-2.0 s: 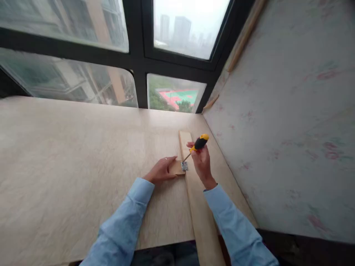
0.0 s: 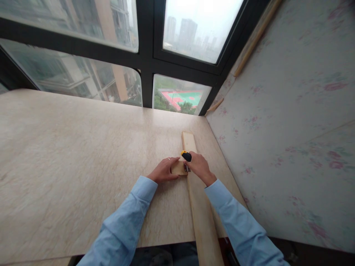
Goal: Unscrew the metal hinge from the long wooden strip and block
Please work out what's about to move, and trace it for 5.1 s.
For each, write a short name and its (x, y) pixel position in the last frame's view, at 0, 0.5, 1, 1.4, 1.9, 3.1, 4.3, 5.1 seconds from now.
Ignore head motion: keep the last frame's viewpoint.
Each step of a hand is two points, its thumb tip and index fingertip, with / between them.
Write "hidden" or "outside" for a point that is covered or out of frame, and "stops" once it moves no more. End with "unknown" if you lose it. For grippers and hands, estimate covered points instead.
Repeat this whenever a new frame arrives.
right hand: (185, 162)/(188, 159) (187, 163)/(185, 161) (186, 162)/(188, 158) (184, 161)/(185, 158) (187, 162)/(187, 159) (186, 160)/(187, 161) (184, 162)/(186, 167) (186, 163)/(186, 166)

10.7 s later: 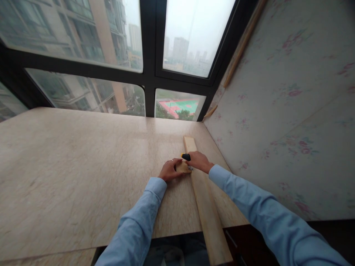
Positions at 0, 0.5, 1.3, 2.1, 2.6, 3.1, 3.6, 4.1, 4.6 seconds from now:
yellow and black screwdriver: (186, 157) (185, 160) (189, 159) (177, 152) (122, 170) (142, 153) (189, 153) (198, 157) (211, 159)
right hand: (186, 161)/(189, 159) (190, 162)/(188, 161) (190, 164)/(190, 163) (175, 157)/(175, 156) (128, 172)/(126, 171) (139, 158)/(141, 157) (188, 160)/(190, 160) (196, 162)/(196, 159) (213, 164)/(210, 158)

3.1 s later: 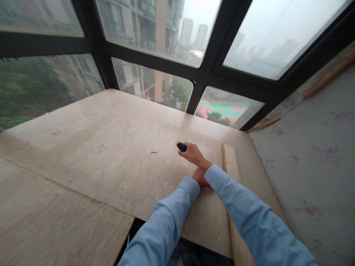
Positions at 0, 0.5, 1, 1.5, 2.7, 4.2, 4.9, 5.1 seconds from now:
yellow and black screwdriver: (183, 147) (232, 163) (241, 171) (255, 178) (263, 173) (257, 167) (256, 165) (270, 168)
right hand: (179, 152)/(180, 151) (228, 170)/(230, 171) (236, 176)/(236, 172) (255, 186)/(252, 177) (259, 174)/(255, 171) (244, 168)/(251, 160) (243, 168)/(248, 162) (256, 167)/(267, 157)

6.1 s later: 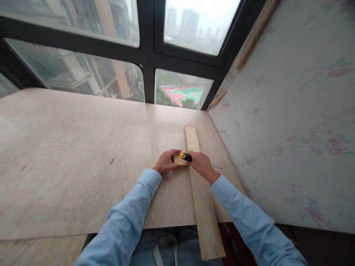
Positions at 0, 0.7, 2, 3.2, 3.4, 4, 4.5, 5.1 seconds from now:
yellow and black screwdriver: (187, 157) (212, 150) (206, 153) stops
right hand: (188, 160)/(187, 158) (214, 156)/(212, 149) (187, 161)/(187, 161) (188, 161)/(186, 160) (189, 161)/(187, 162) (188, 161)/(187, 160) (188, 161)/(190, 161) (189, 160)/(186, 162)

